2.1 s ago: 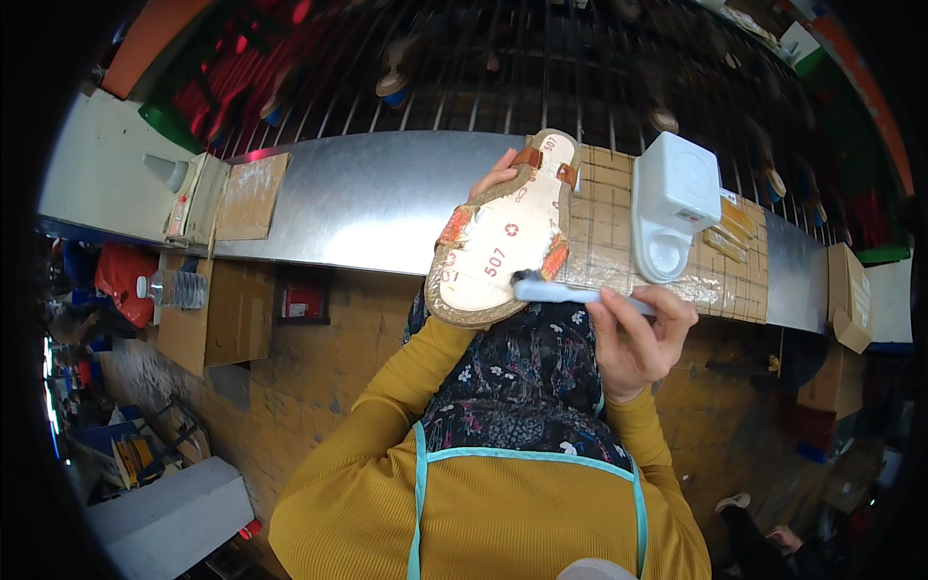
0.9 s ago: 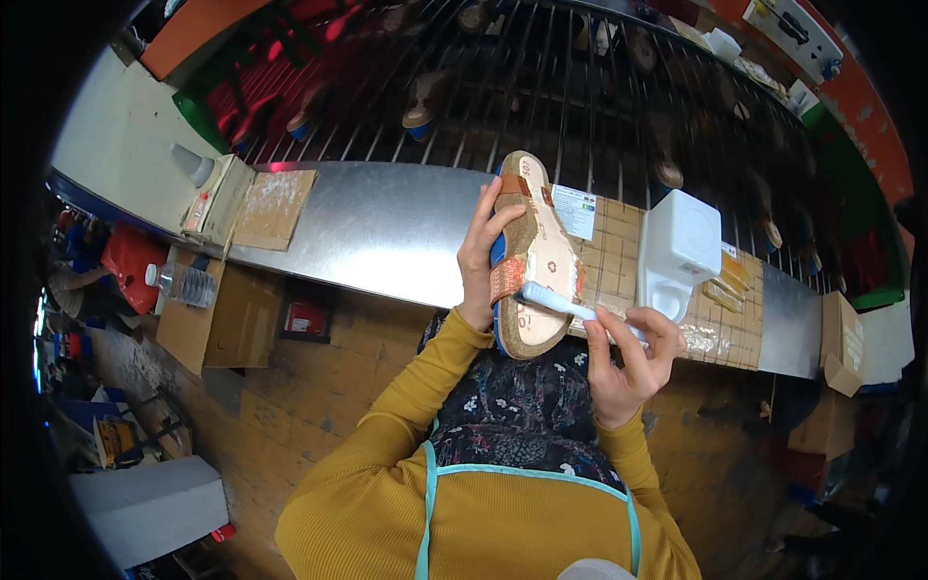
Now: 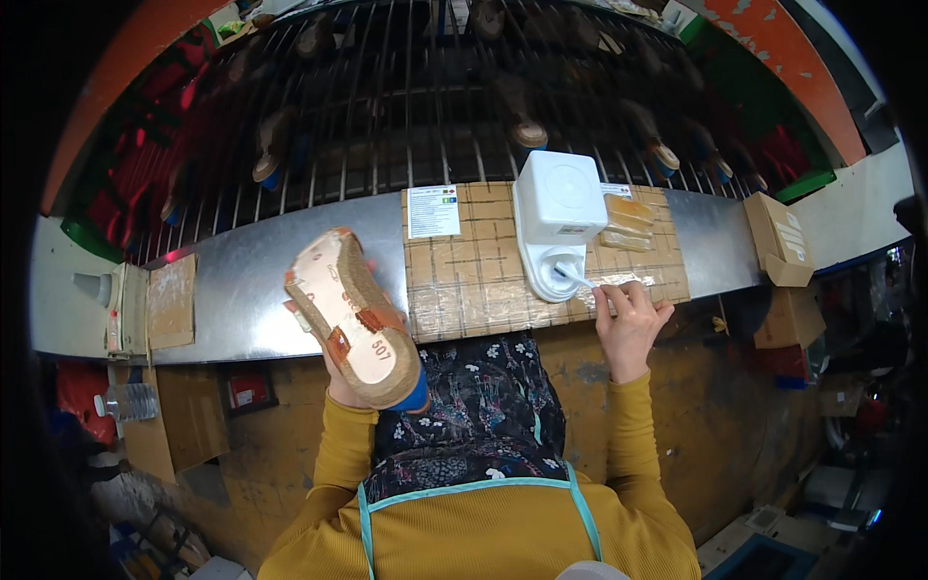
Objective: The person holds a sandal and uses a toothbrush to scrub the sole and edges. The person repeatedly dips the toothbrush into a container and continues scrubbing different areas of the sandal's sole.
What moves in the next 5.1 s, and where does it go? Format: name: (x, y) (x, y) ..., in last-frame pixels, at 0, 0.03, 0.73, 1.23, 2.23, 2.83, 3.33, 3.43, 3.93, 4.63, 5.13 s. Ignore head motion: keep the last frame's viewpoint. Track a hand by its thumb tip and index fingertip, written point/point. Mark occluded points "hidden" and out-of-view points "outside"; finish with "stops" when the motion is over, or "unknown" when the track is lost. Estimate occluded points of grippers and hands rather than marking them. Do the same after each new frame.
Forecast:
light blue toothbrush: (586, 283) (584, 285) (525, 279) (478, 275) (488, 275) (483, 280) (484, 283) (483, 287) (477, 312) (469, 279) (461, 332)
brown-strapped sandal on blue last, stamped 507: (355, 319) (356, 320) (443, 308) (431, 319) (431, 321) (432, 324) (433, 314) (431, 310) (423, 299) (410, 303) (377, 285)
left hand: (278, 308)/(346, 255) (284, 307)/(365, 257) (410, 302)/(440, 278) (419, 325)/(430, 290) (403, 289)/(439, 288) (394, 273)/(438, 274) (392, 259)/(435, 251) (390, 256)/(432, 248) (372, 242)/(423, 237) (350, 249)/(407, 232) (317, 248)/(372, 231)
right hand: (598, 290)/(603, 291) (598, 291)/(603, 293) (538, 285)/(545, 274) (489, 288)/(496, 272) (499, 289)/(507, 272) (489, 283)/(494, 267) (493, 289)/(499, 274) (493, 292)/(499, 277) (485, 316)/(489, 302) (481, 287)/(489, 269) (468, 338)/(471, 324)

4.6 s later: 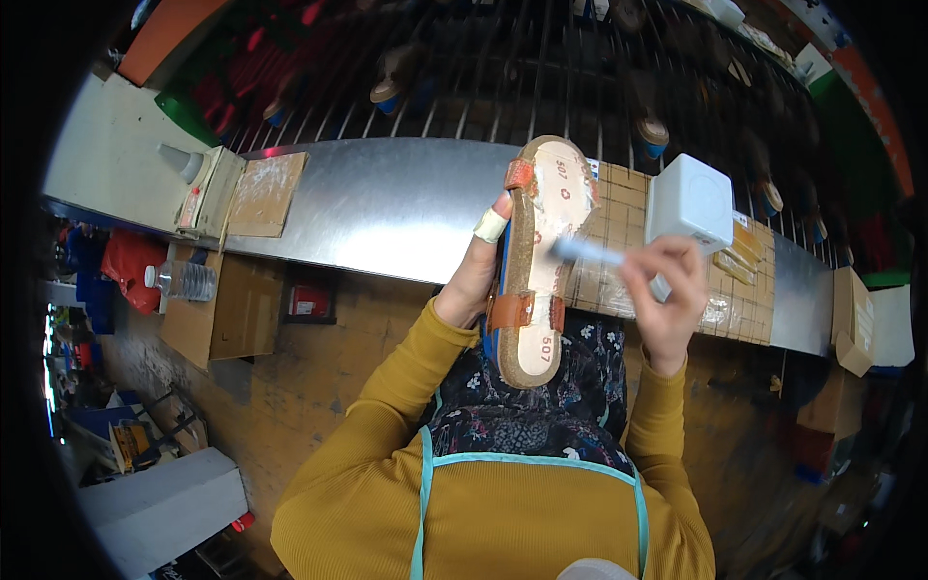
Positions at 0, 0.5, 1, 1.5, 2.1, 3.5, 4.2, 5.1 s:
light blue toothbrush: (606, 257) (577, 306) (573, 272) (585, 280) (571, 288) (565, 307) (555, 335) (556, 342)
brown-strapped sandal on blue last, stamped 507: (539, 261) (505, 234) (507, 235) (507, 225) (462, 210) (515, 231) (518, 241) (509, 239)
left hand: (503, 190)/(551, 194) (463, 178)/(513, 182) (463, 186)/(512, 186) (458, 173)/(509, 174) (419, 193)/(458, 176) (477, 157)/(530, 160) (475, 176)/(534, 178) (463, 172)/(522, 173)
right hand: (615, 268)/(627, 253) (582, 313)/(589, 301) (577, 284)/(589, 270) (585, 292)/(597, 277) (575, 298)/(586, 285) (573, 315)/(583, 295) (561, 341)/(573, 321) (562, 349)/(572, 331)

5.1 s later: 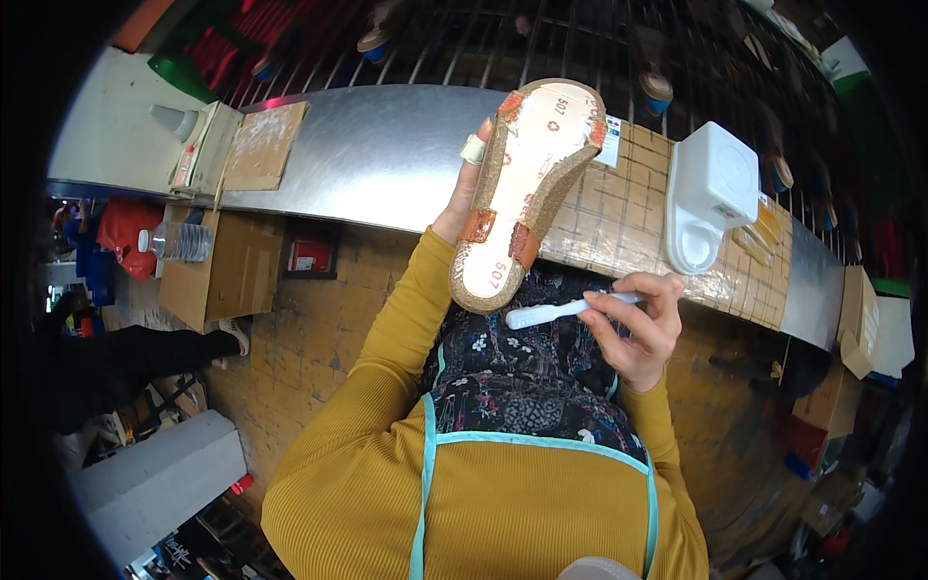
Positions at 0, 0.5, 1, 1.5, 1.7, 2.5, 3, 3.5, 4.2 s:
light blue toothbrush: (573, 307) (588, 276) (579, 262) (598, 218) (631, 165) (641, 205) (639, 198) (652, 67) (748, 132)
brown-strapped sandal on blue last, stamped 507: (528, 191) (540, 201) (529, 187) (548, 192) (564, 209) (480, 47) (493, 44) (483, 29) (483, 29)
brown-strapped sandal on blue last, marked 65: (654, 81) (654, 81) (654, 81) (654, 81) (654, 81) (654, 81) (654, 81) (630, 51) (581, 109)
left hand: (480, 118)/(543, 124) (505, 125)/(555, 130) (486, 111)/(539, 117) (494, 143)/(541, 137) (508, 176)/(551, 169) (443, 50)/(495, 59) (451, 61)/(485, 63) (517, 77)/(551, 76) (553, 150)/(612, 129)
right hand: (578, 314)/(591, 296) (590, 284)/(605, 266) (583, 281)/(598, 262) (599, 233)/(614, 220) (638, 178)/(649, 169) (637, 213)/(619, 215) (635, 207)/(618, 213) (616, 82)/(650, 86) (645, 170)/(701, 149)

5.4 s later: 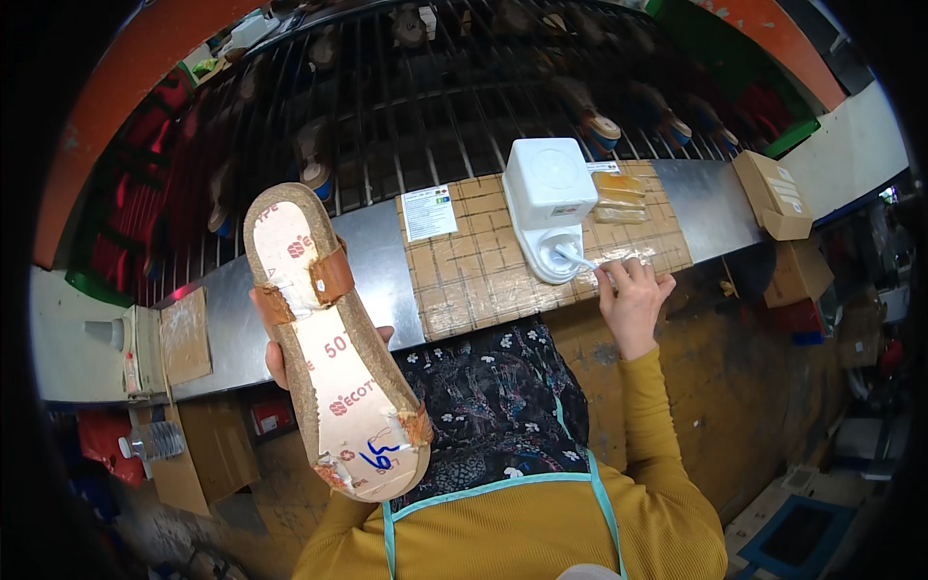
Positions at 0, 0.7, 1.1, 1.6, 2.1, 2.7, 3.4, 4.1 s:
light blue toothbrush: (584, 262) (552, 249) (485, 247) (491, 220) (490, 235) (493, 226) (487, 258) (472, 261)
brown-strapped sandal on blue last, marked 65: (336, 345) (445, 299) (439, 316) (429, 320) (419, 319) (423, 312) (402, 309) (397, 312)
left hand: (280, 377)/(276, 286) (451, 294)/(420, 279) (454, 307)/(428, 301) (446, 307)/(424, 303) (434, 305)/(415, 297) (437, 302)/(413, 291) (423, 301)/(389, 287) (412, 297)/(388, 289)
right hand: (602, 269)/(607, 269) (561, 260)/(571, 247) (493, 260)/(501, 243) (497, 233)/(503, 211) (497, 244)/(500, 222) (504, 240)/(508, 216) (495, 268)/(497, 252) (482, 269)/(485, 250)

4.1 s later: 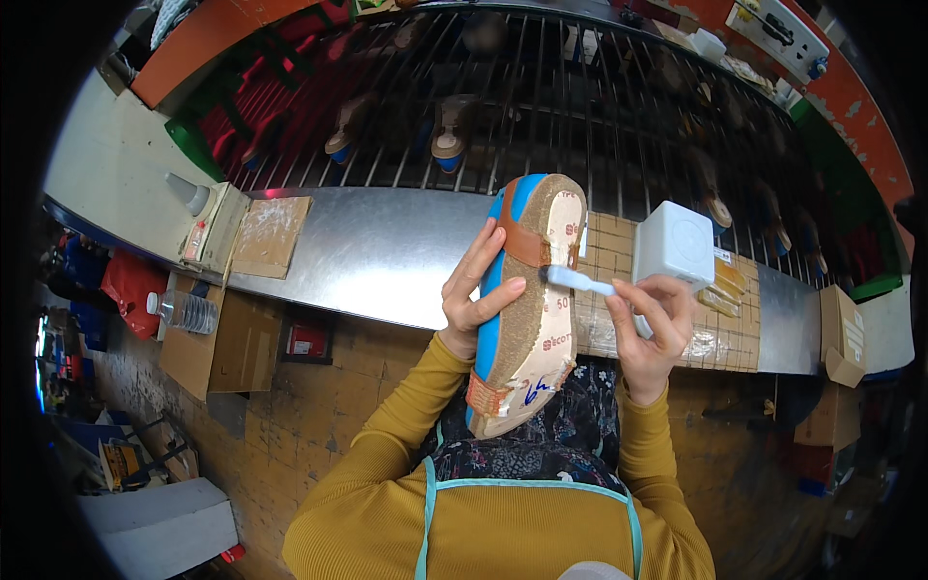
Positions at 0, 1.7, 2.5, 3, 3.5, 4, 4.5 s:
light blue toothbrush: (602, 289) (598, 330) (627, 345) (671, 336) (621, 349) (597, 322) (599, 303)
brown-strapped sandal on blue last, marked 65: (526, 304) (527, 273) (520, 279) (542, 287) (544, 260) (527, 254) (511, 249)
left hand: (534, 296)/(526, 281) (536, 258)/(533, 231) (536, 277)/(512, 238) (558, 296)/(533, 245) (565, 262)/(541, 215) unknown
right hand: (606, 299)/(617, 284) (604, 333)/(613, 320) (639, 348)/(641, 342) (685, 344)/(687, 347) (626, 359)/(633, 344) (603, 337)/(612, 323) (599, 315)/(611, 301)

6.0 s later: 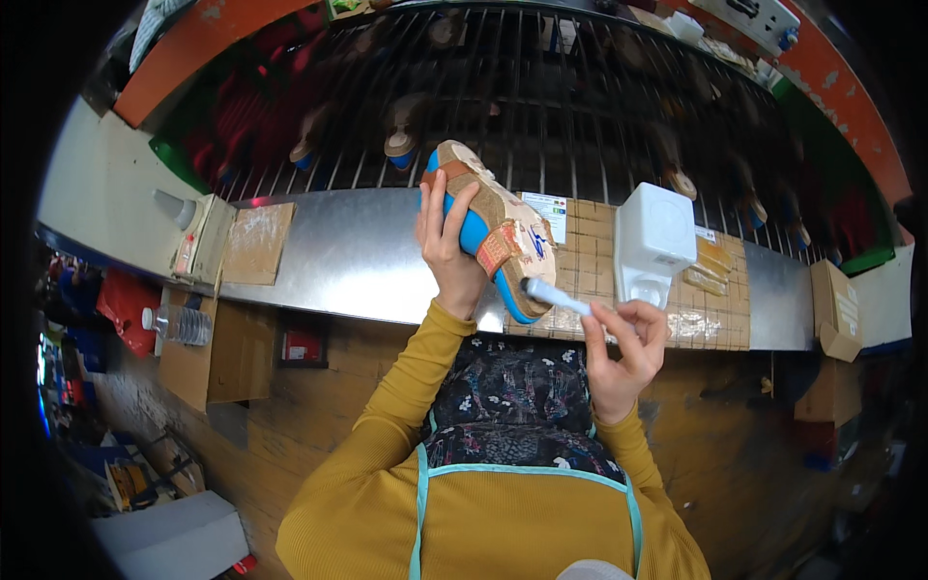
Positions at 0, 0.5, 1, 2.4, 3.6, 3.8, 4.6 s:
light blue toothbrush: (579, 307) (590, 319) (591, 304) (587, 320) (613, 323) (668, 319) (639, 309)
brown-strapped sandal on blue last, marked 65: (494, 232) (502, 238) (510, 244) (502, 261) (449, 240) (448, 242) (494, 291)
right hand: (583, 319)/(594, 305) (591, 324)/(610, 310) (591, 325)/(609, 305) (584, 331)/(604, 317) (619, 334)/(628, 325) (674, 333)/(678, 331) (648, 316)/(648, 313)

